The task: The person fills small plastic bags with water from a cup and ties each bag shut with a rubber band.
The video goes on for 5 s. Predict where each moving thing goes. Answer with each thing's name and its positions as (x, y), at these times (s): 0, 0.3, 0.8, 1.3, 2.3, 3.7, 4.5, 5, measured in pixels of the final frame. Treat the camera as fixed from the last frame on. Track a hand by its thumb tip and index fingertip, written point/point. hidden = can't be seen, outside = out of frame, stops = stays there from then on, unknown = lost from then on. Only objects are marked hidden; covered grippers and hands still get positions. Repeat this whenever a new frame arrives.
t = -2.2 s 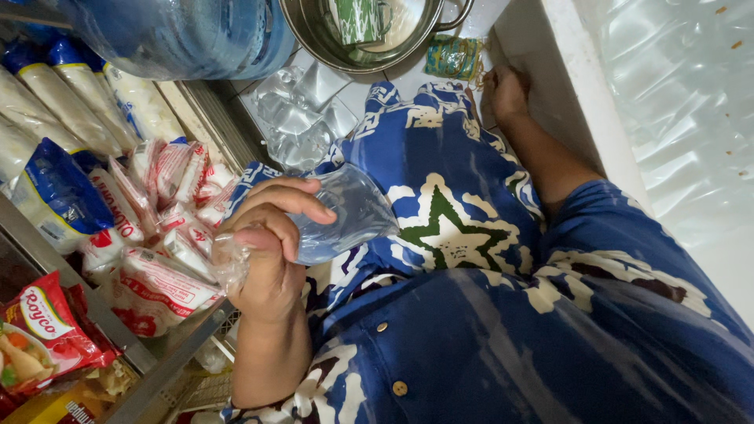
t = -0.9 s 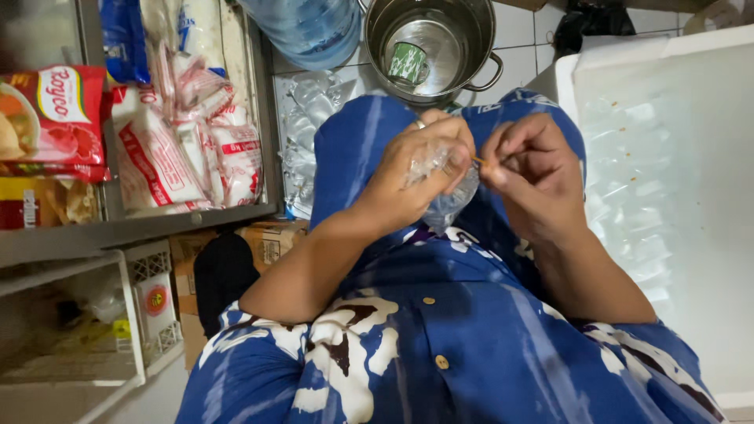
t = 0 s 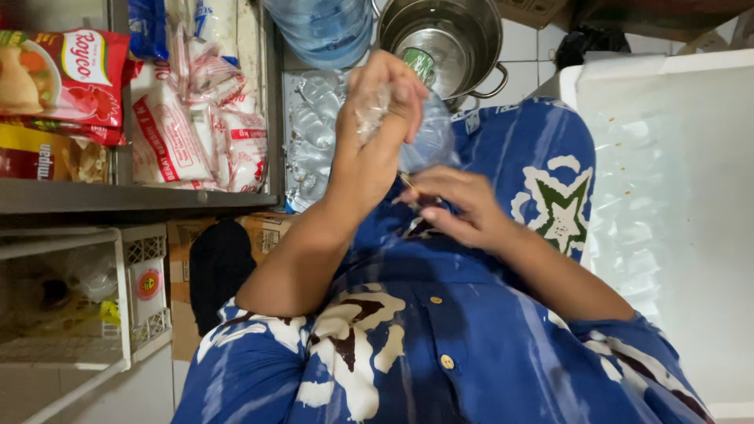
water-filled clear plastic bag: (424, 135) (449, 147) (454, 198) (455, 196) (461, 213) (461, 225) (444, 134) (447, 216)
yellow rubber band: (408, 183) (424, 208) (506, 140) hidden hidden hidden (417, 189) (475, 199)
left hand: (405, 82)/(422, 112) (449, 109)/(450, 124) (456, 185)/(463, 199) (386, 97)/(409, 149) (402, 93)/(417, 150) (480, 187)/(484, 187) (407, 86)/(412, 117) (442, 216)/(454, 217)
right hand: (418, 216)/(403, 197) (432, 222)/(424, 219) (496, 132)/(502, 127) (432, 187)/(415, 217) (431, 164)/(411, 154) (492, 149)/(492, 143) (440, 191)/(410, 179) (475, 205)/(480, 188)

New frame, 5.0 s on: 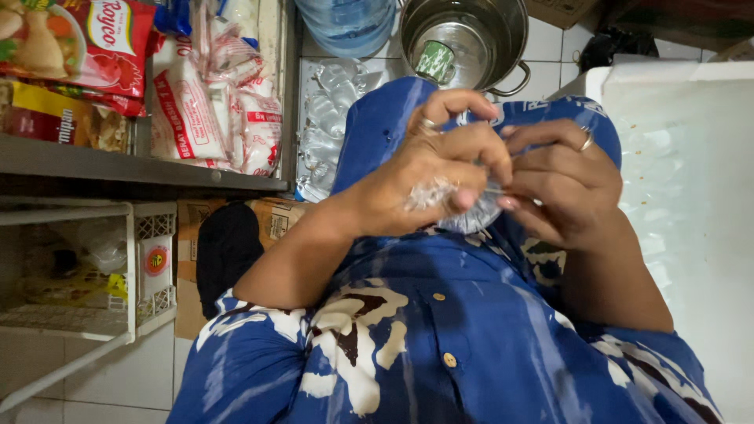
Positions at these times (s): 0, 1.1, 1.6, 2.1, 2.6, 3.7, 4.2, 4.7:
water-filled clear plastic bag: (471, 203) (425, 182) (417, 169) (414, 163) (418, 166) (417, 166) (423, 161) (422, 161)
yellow rubber band: (497, 191) (451, 165) (441, 170) (446, 141) hidden (423, 158) (435, 155) (449, 144)
left hand: (469, 200)/(476, 206) (444, 164)/(435, 191) (423, 131)/(421, 166) (424, 129)/(415, 140) (438, 137)/(418, 137) (418, 154)/(429, 142) (416, 152)/(426, 143) (424, 150)/(431, 145)
right hand: (497, 196)/(503, 180) (474, 166)/(470, 171) (464, 184)/(463, 193) (450, 152)/(436, 124) (426, 149)/(419, 132) (438, 152)/(456, 139) (451, 142)/(457, 126) (448, 145)/(513, 75)

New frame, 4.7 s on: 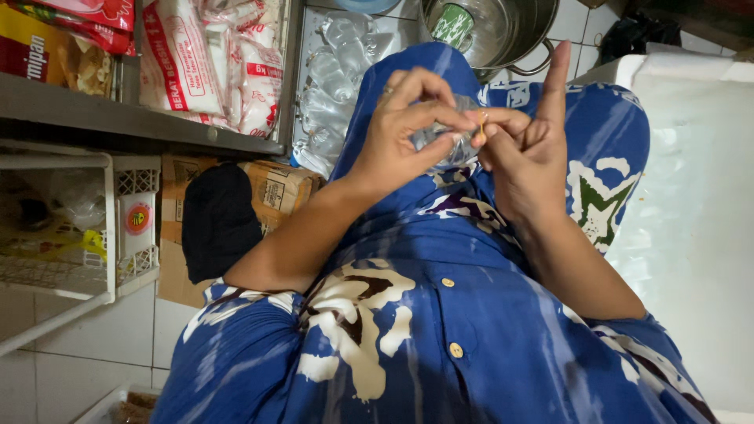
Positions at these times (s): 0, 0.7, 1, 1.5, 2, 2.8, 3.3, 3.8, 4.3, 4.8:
yellow rubber band: (482, 125) (471, 134) (467, 138) (464, 136) (485, 122) (470, 136) (465, 128) (487, 127) (484, 128) (477, 126)
left hand: (458, 129)/(469, 125) (460, 132)/(482, 109) (460, 131)/(471, 126) (464, 130)/(455, 127) (467, 130)/(470, 128) (467, 143)/(471, 109) (465, 123)/(476, 121) (470, 125)/(468, 131) (462, 129)/(471, 113) (459, 137)/(468, 116)
right hand: (483, 126)/(564, 54) (474, 138)/(521, 102) (485, 135)/(511, 79) (487, 143)/(502, 95) (496, 123)/(567, 59) (474, 137)/(530, 49) (479, 135)/(524, 104) (510, 141)/(516, 90) (486, 123)/(578, 55) (477, 130)/(585, 47)

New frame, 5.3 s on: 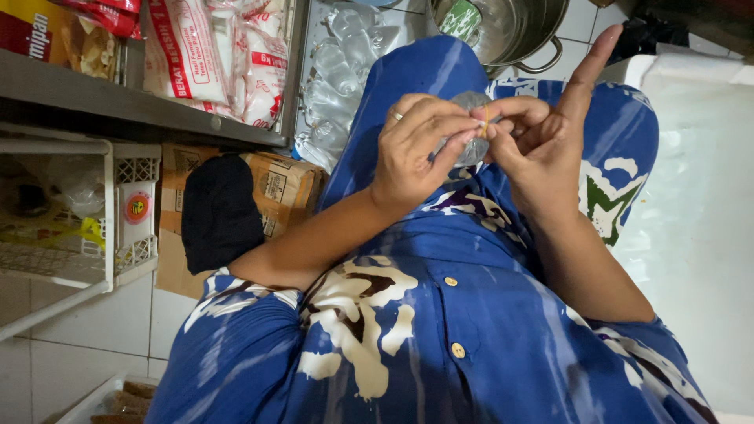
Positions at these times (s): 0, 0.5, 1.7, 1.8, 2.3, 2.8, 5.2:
water-filled clear plastic bag: (469, 132) (460, 129) (355, 72) (350, 70) (362, 62) hidden hidden
left hand: (469, 129)/(476, 125) (479, 187)/(462, 91) unknown
right hand: (482, 122)/(612, 41) (488, 123)/(579, 39) (539, 57)/(540, 43) (525, 65)/(522, 51) (497, 100)/(492, 82) (491, 109)/(490, 93) unknown

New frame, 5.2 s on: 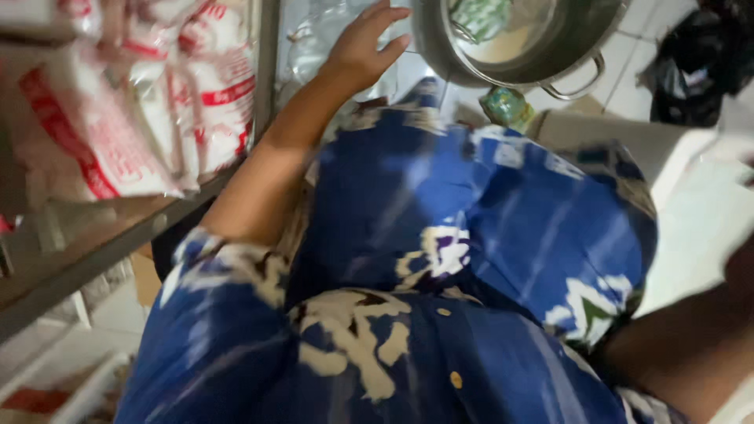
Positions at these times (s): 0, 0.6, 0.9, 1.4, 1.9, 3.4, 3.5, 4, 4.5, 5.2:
stack of empty plastic bags: hidden hidden hidden (713, 166) (679, 177) (709, 199) (695, 195) (676, 177) (690, 184) outside
left hand: (402, 41)/(404, 13) (373, 182)/(377, 165) (364, 173)/(369, 159) (402, 167)/(404, 155) (410, 167)/(410, 158) (410, 169)/(410, 159) (411, 169)/(409, 160) (406, 170)/(405, 159) (411, 170)/(410, 160) (434, 182)/(436, 160)

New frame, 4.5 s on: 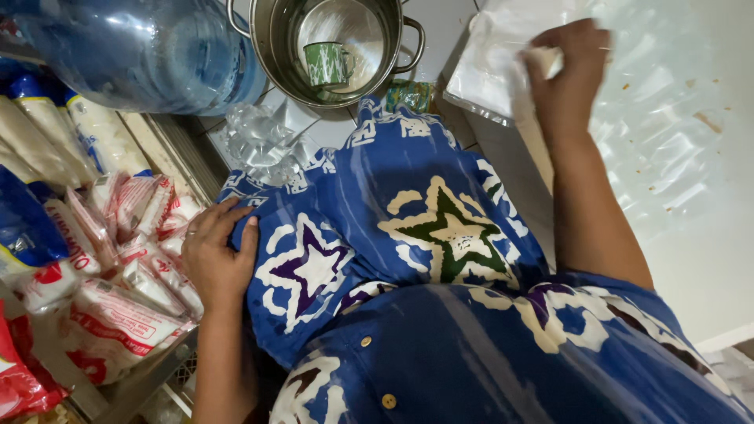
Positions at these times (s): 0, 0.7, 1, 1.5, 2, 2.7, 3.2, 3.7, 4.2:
green patterned mug: (325, 62) (325, 62) (325, 62) hidden hidden hidden (320, 61) (328, 78) (340, 81)
stack of empty plastic bags: (501, 59) (494, 25) stops
empty clear plastic bag: hidden (630, 11) (398, 78) (254, 127) (272, 23) (208, 12) (207, 32) (221, 27) (221, 25)
left hand: (252, 216)/(251, 210) (242, 218)/(236, 204) (376, 243)/(332, 182) (233, 154)/(223, 168) (214, 47)/(213, 27) (197, 52)/(178, 7) (189, 63)/(180, 26) (203, 63)/(197, 29) (210, 67)/(197, 22)
right hand: (528, 54)/(541, 37) (615, 13)/(612, 39) (393, 134)/(409, 123) (288, 123)/(303, 66) outside (330, 32)/(337, 15) (345, 66)/(334, 48) (348, 80)/(333, 51) (361, 82)/(347, 72)

